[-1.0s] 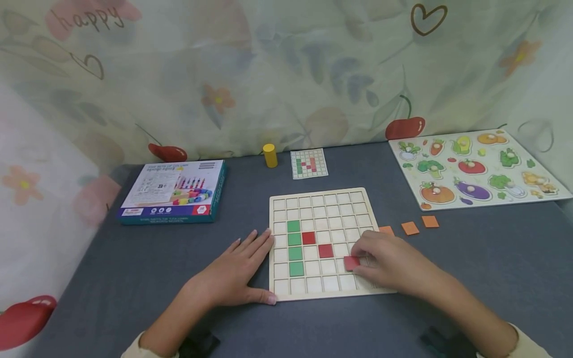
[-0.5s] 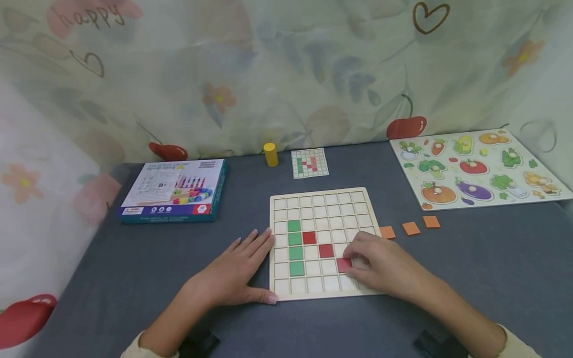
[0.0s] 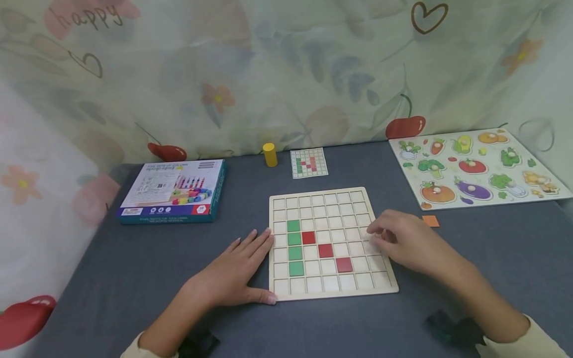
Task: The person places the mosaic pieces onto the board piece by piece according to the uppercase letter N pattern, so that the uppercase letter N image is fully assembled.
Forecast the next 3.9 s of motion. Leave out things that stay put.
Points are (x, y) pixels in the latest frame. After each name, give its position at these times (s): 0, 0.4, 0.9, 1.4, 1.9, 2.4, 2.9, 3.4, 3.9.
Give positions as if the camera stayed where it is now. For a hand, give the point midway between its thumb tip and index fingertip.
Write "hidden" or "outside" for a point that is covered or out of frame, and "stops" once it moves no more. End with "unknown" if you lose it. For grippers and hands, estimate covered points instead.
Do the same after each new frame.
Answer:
orange square mosaic tile: (386, 231) (386, 232) (387, 234) (390, 232) (372, 236) (348, 246) (341, 250) stops
right hand: (367, 238) (382, 234) (384, 235) (386, 235) (369, 238) (347, 245) (341, 247) (350, 240) (395, 222)

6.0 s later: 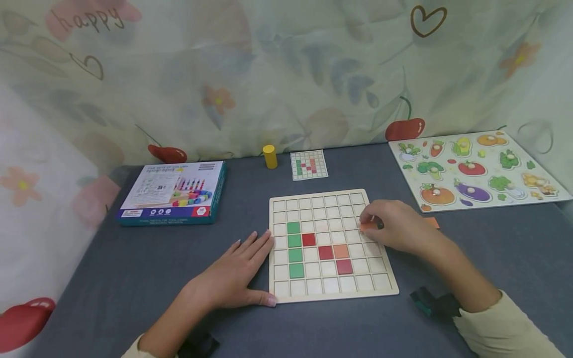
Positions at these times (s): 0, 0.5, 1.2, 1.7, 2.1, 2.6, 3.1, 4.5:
orange square mosaic tile: (368, 227) (345, 234) (338, 238) stops
orange square mosaic tile: (432, 223) (432, 223) (432, 223) (432, 223) (431, 223) (430, 223) (420, 225) hidden
right hand: (360, 227) (340, 234) (337, 235) (367, 228) (407, 223) (418, 224) (409, 229) unknown

